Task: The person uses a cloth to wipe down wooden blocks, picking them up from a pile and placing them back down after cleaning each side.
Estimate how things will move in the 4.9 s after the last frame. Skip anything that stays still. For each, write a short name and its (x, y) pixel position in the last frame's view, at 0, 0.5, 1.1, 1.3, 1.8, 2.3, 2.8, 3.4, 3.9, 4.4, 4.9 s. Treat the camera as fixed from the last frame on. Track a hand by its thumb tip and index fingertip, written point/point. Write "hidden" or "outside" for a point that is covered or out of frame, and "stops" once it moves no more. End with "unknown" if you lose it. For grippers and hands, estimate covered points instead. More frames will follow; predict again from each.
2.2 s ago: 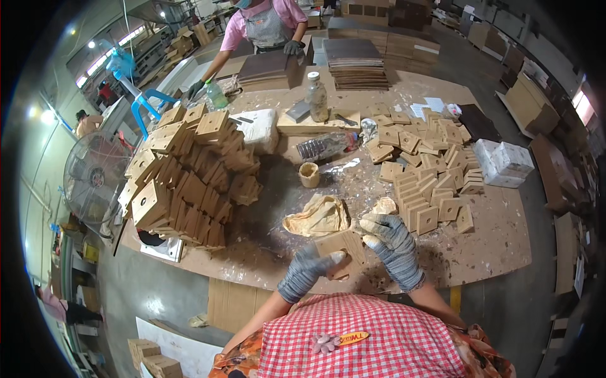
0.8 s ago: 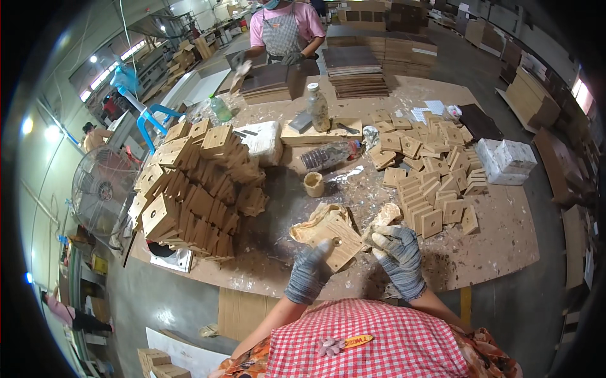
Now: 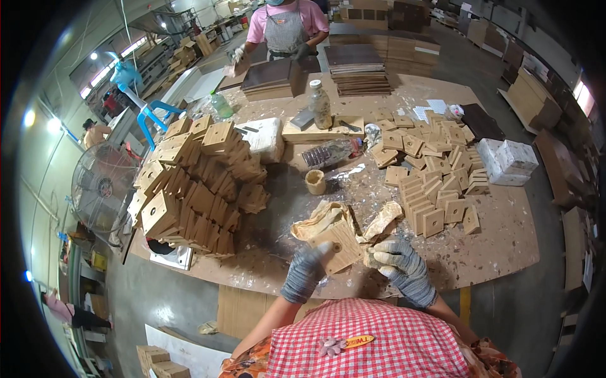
square wooden block with holes: (337, 247) (339, 241) (332, 241) (332, 237) (331, 236) (332, 238) (331, 246) (325, 241) (328, 246) (335, 259) (345, 259)
small stained wiping cloth: (371, 256) (371, 244) (357, 249) (339, 265) (345, 260) (347, 259) (355, 238) (365, 241) (376, 231) (360, 239) (370, 230)
left hand: (324, 246)/(332, 241) (333, 248)/(336, 243) (335, 250)/(336, 242) (333, 246)/(334, 240) (336, 250)/(334, 241) (335, 247)/(335, 238) (316, 239)/(332, 245) (311, 237)/(326, 244) (321, 245)/(336, 240) (335, 267)/(332, 250) (343, 269)/(343, 253)
right hand: (382, 270)/(376, 258) (374, 260)/(372, 245) (366, 266)/(358, 253) (355, 278)/(341, 269) (361, 271)/(353, 261) (359, 274)/(351, 262) (364, 255)/(363, 240) (371, 257)/(368, 247) (386, 248)/(388, 232) (377, 256)/(371, 242) (381, 246)/(378, 231)

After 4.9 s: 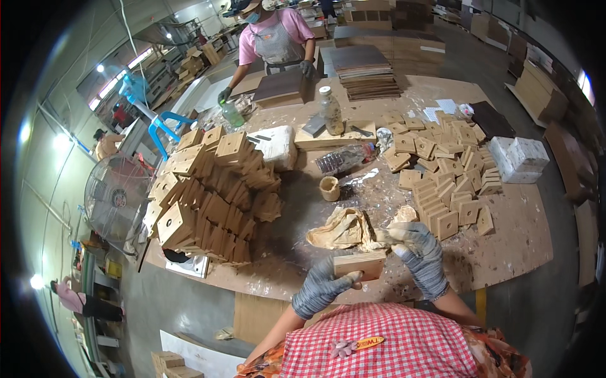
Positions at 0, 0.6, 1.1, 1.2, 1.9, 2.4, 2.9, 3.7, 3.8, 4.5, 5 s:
square wooden block with holes: (360, 266) (368, 269) (367, 269) (365, 265) (355, 268) (365, 262) (351, 252) (356, 255) (357, 259) (341, 248) (348, 249)
small stained wiping cloth: (384, 236) (373, 244) (386, 241) (387, 242) (387, 242) (397, 236) (376, 259) (364, 241) (376, 237) (371, 256) (376, 248)
left hand: (359, 276)/(358, 260) (364, 281)/(363, 260) (368, 271)/(363, 261) (365, 264)/(364, 256) (348, 252)/(384, 263) (358, 261)/(359, 257) (343, 254)/(345, 247) (362, 263)/(349, 244) (359, 263)/(346, 245) (336, 254)/(332, 234) (337, 251)/(338, 241)
right hand: (395, 252)/(392, 238) (388, 255)/(382, 242) (397, 250)/(396, 236) (399, 248)/(395, 236) (392, 250)/(392, 235) (409, 245)/(408, 229) (391, 271)/(385, 259) (376, 257)/(371, 241) (383, 252)/(380, 236) (384, 273)/(377, 262) (385, 264)/(381, 251)

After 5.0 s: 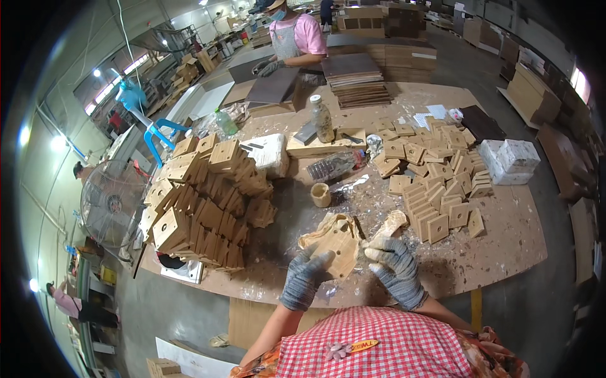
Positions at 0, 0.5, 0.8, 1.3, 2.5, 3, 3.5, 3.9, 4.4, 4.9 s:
square wooden block with holes: (337, 252) (336, 250) (336, 250) (343, 243) (338, 243) (322, 249) (266, 214) (257, 212) stops
small stained wiping cloth: (365, 251) (341, 278) (365, 244) (372, 247) (371, 243) (363, 271) (366, 255) (387, 243) (353, 241) (315, 247)
left hand: (326, 255)/(328, 245) (326, 253)/(327, 247) (325, 250)/(324, 239) (329, 253)/(334, 249) (332, 252)/(341, 247) (317, 255)/(321, 256) (264, 220)/(265, 218) (297, 240)/(305, 235) (359, 252)/(346, 228) (324, 253)/(310, 239)
right hand: (374, 266)/(369, 254) (357, 293)/(345, 285) (377, 259)/(372, 245) (383, 254)/(382, 238) (376, 255)/(377, 243) (368, 274)/(364, 266) (365, 260)/(363, 249) (389, 242)/(386, 236) (363, 243)/(359, 240) (336, 217)/(334, 210)

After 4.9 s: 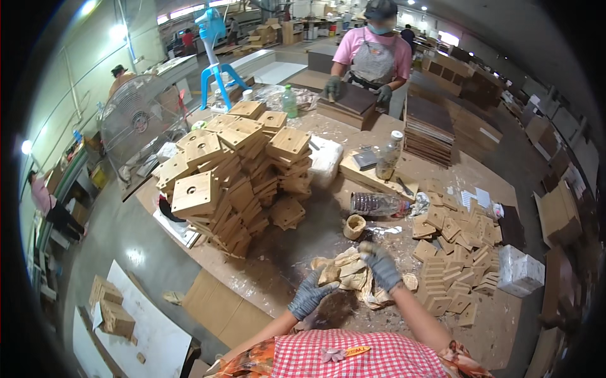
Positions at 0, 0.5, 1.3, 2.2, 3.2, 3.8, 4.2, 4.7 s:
small stained wiping cloth: (328, 275) (316, 284) (321, 283) (323, 270) (322, 272) (325, 272) (325, 276) (328, 279)
left hand: (335, 285)/(326, 265) (324, 291)/(315, 276) (320, 292)/(311, 273) (333, 283)/(322, 265) (334, 282)/(320, 266) (334, 284)/(323, 270) (335, 289)/(326, 270) (337, 293)/(331, 270)
right hand: (360, 255)/(360, 247) (358, 229)/(361, 228) (361, 224)/(362, 222) (363, 265)/(357, 264) (347, 291)/(346, 280) (345, 293)/(346, 285) (364, 272)/(360, 268) (358, 277)/(354, 272)

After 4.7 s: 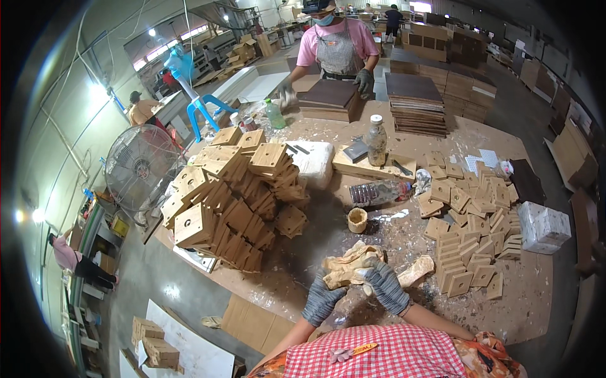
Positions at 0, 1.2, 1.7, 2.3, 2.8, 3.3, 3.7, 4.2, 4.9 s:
small stained wiping cloth: (337, 277) (342, 277) (344, 277) (340, 275) (340, 278) (330, 285) (329, 280) (386, 273) (453, 325)
left hand: (347, 289)/(338, 267) (350, 289)/(341, 264) (351, 292)/(342, 266) (347, 287)/(339, 268) (347, 292)/(340, 276) (341, 295)/(331, 279) (341, 291)/(331, 281) (386, 287)/(381, 262) (442, 289)/(458, 272)
right hand: (363, 270)/(360, 266) (371, 272)/(366, 269) (370, 270)/(368, 266) (361, 288)/(364, 279) (367, 272)/(363, 269) (360, 220)/(361, 217) (356, 260)/(356, 248) (386, 281)/(378, 271) (455, 333)/(453, 325)

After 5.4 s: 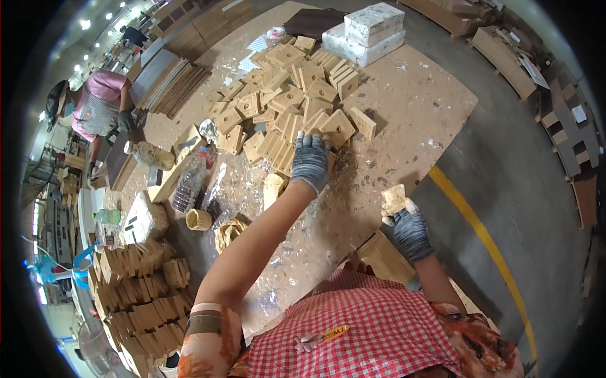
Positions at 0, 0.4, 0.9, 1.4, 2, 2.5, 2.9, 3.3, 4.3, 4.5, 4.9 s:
small stained wiping cloth: (393, 199) (375, 210) (335, 215) (315, 217) (293, 196) (266, 194) (237, 211) (223, 233) (239, 194) (238, 203) (251, 219)
square wooden block with holes: (326, 163) (310, 198) (239, 307) (238, 309) (228, 315) (233, 259) (230, 228) (231, 241) (229, 237) (224, 238) (219, 237)
left hand: (326, 169)/(325, 140) (309, 207)/(302, 180) (238, 309)/(234, 299) (238, 314)/(231, 304) (224, 322)/(216, 314) (219, 265)/(232, 246) (240, 231)/(230, 216) (243, 237)/(231, 223) (225, 241)/(229, 227) (218, 242)/(223, 228) (219, 245)/(220, 232)
right hand: (404, 206)/(392, 201) (389, 213)/(375, 206) (347, 217)/(331, 215) (328, 213)/(314, 214) (304, 189)/(291, 193) (278, 185)/(265, 189) (252, 222)/(234, 201) (242, 240)/(219, 222) (253, 205)/(238, 185) (255, 213)/(236, 195) (270, 230)/(249, 212)

